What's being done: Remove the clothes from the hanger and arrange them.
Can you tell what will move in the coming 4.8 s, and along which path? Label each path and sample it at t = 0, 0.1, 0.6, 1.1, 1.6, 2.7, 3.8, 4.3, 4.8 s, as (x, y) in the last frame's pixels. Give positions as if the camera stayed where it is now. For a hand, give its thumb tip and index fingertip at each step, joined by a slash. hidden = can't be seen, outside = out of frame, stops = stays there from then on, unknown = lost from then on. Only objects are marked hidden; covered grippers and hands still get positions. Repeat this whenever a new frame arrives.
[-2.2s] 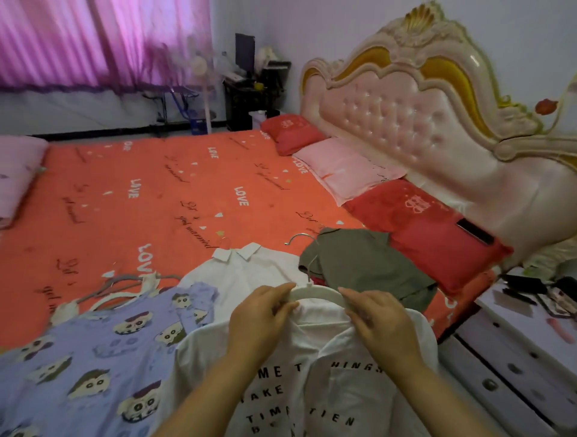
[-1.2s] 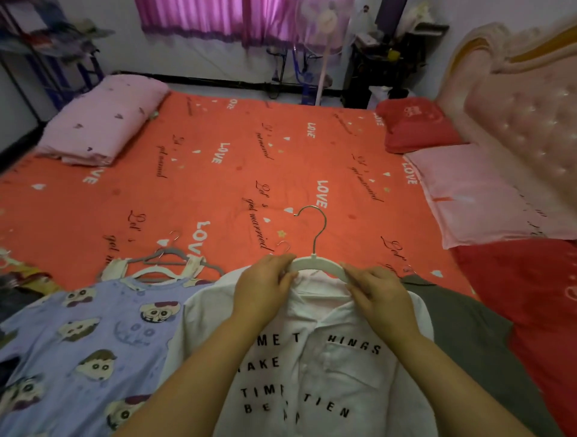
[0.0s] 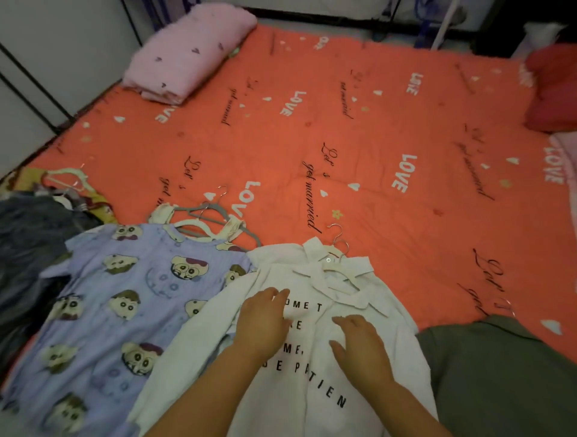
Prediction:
dark gray knit top on a hanger: (32, 252) (32, 252) (32, 252) (32, 252) (32, 252) (32, 252) (32, 266) outside outside
left hand: (292, 310)/(289, 279) (272, 315)/(268, 281) (14, 406)/(10, 360) outside outside outside outside outside outside
right hand: (329, 332)/(330, 307) (313, 335)/(315, 307) (97, 403)/(107, 350) outside outside outside (45, 193)/(50, 191) outside outside

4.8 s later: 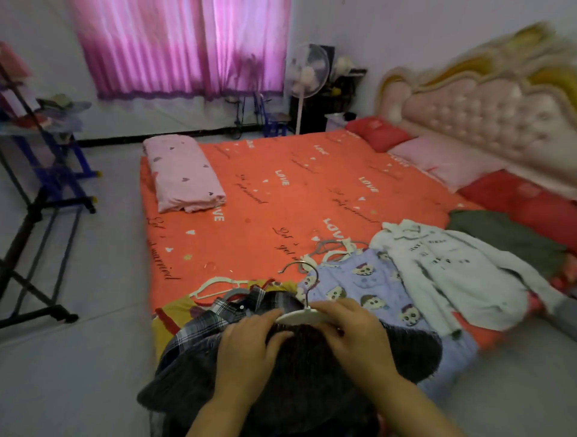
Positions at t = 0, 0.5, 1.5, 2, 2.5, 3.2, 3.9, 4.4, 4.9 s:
dark gray knit top on a hanger: (302, 392) (499, 427) outside outside outside (567, 201) (505, 219) (519, 213) (519, 213)
left hand: (292, 325)/(286, 300) (511, 365)/(511, 328) outside outside outside (549, 182)/(543, 177) (481, 206)/(470, 203) (497, 202)/(485, 198) (546, 218)/(530, 212)
right hand: (313, 323)/(309, 305) (562, 359)/(564, 326) outside outside outside (559, 183)/(554, 176) (483, 202)/(475, 199) (501, 204)/(491, 202) (543, 211)/(527, 208)

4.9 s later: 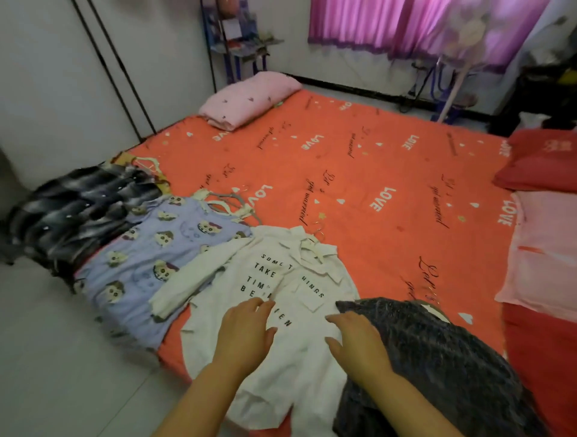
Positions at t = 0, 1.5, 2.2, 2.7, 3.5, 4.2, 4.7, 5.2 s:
black and white plaid shirt on a hanger: (81, 212) (81, 212) (81, 212) (81, 212) (102, 212) (43, 170) outside outside
left hand: (279, 319)/(276, 292) outside (17, 165)/(27, 158) (87, 159)/(94, 155) (102, 166)/(109, 161) (42, 135)/(49, 126) outside outside
right hand: (323, 331)/(323, 307) (5, 216)/(15, 208) (51, 175)/(63, 170) (108, 167)/(117, 167) (137, 167)/(141, 166) (44, 129)/(44, 130) outside outside

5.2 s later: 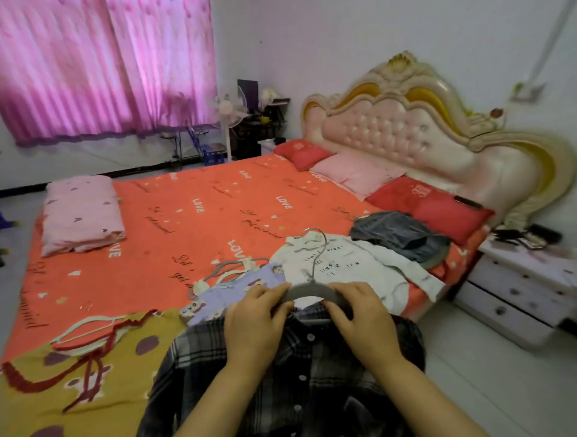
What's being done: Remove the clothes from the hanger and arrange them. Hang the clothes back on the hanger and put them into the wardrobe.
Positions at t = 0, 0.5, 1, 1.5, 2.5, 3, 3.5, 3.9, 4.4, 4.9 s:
black and white plaid shirt on a hanger: (302, 387) (416, 335) (400, 255) (359, 226) (324, 273) stops
left hand: (291, 299)/(287, 279) (410, 252)/(403, 238) (385, 194)/(379, 186) (339, 184)/(332, 179) (312, 239)/(300, 236) (310, 231)/(298, 230) (280, 285)/(265, 285) (219, 347)/(195, 344) (100, 372)/(74, 370) (70, 358)/(64, 347)
right hand: (325, 302)/(326, 285) (442, 262)/(442, 240) (407, 194)/(406, 182) (353, 181)/(349, 173) (321, 238)/(316, 235) (318, 232)/(310, 228) (295, 277)/(283, 270) (240, 325)/(225, 316) (132, 353)/(122, 345) (99, 346)/(101, 334)

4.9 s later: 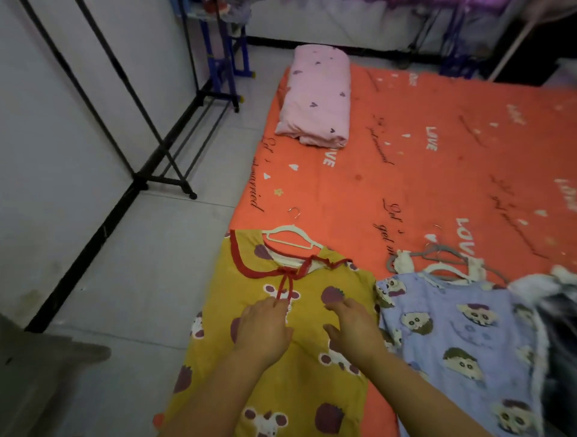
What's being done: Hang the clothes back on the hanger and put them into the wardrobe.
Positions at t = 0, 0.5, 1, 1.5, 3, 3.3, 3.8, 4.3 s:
lavender cartoon-print clothes on two hangers: (460, 351) (460, 351) (460, 351) (439, 318) outside outside hidden hidden
left hand: (296, 320)/(291, 296) (377, 292)/(375, 267) (430, 274)/(423, 260) (412, 273)/(412, 260) (531, 282)/(524, 231) outside unknown
right hand: (322, 321)/(323, 299) (423, 312)/(427, 296) (469, 283)/(465, 273) (466, 263)/(460, 258) (565, 281)/outside outside unknown

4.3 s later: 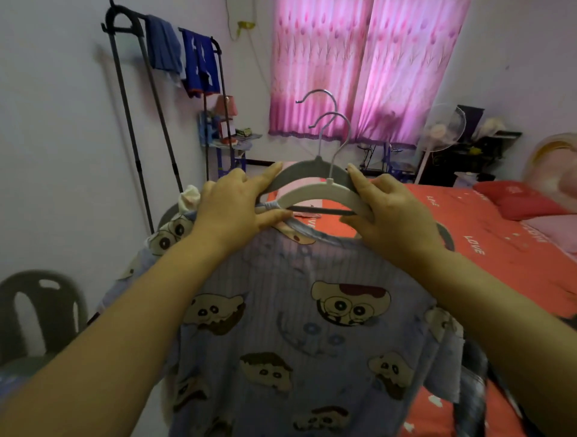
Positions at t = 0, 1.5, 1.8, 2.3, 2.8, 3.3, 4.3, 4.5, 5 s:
lavender cartoon-print clothes on two hangers: (298, 347) (287, 288) (283, 299) (289, 295) (289, 295) (289, 295) hidden hidden hidden
left hand: (288, 205)/(277, 152) (278, 257)/(273, 248) (275, 267)/(271, 262) (274, 264)/(274, 259) (296, 249)/(297, 242) (378, 284)/(382, 271) outside outside outside
right hand: (341, 216)/(352, 164) (296, 259)/(297, 247) (297, 267)/(299, 265) (300, 269)/(303, 262) (327, 267)/(330, 258) (412, 313)/(426, 303) outside outside outside

